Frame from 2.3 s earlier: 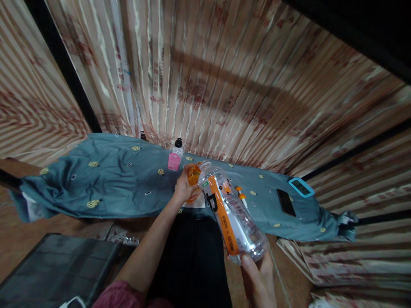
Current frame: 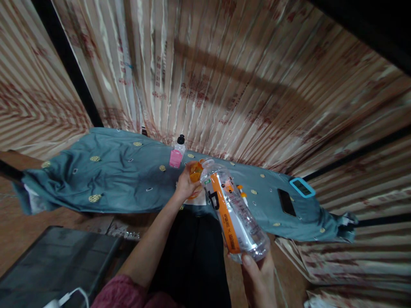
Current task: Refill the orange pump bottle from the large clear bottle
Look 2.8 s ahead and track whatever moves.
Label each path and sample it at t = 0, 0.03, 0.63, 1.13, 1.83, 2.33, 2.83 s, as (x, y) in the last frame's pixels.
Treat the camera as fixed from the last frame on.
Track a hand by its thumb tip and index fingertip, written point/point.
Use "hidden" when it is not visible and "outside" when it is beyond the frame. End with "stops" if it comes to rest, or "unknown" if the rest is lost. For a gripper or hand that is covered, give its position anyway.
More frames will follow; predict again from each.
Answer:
right hand: (243, 249)/(249, 225) (242, 249)/(249, 225) (242, 250)/(248, 226) (243, 255)/(247, 225) (236, 253)/(246, 222) (239, 255)/(245, 226) (235, 254)/(244, 225)

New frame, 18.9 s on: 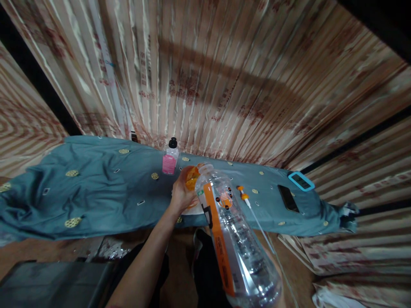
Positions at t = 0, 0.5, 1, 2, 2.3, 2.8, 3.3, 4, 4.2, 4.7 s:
right hand: (229, 259)/(239, 244) (232, 258)/(238, 245) (234, 262)/(239, 246) (239, 255)/(236, 247) (246, 250)/(238, 247) (247, 246)/(243, 248) (244, 250)/(241, 248) (234, 259)/(238, 249) (248, 246)/(240, 250) (243, 252)/(237, 251)

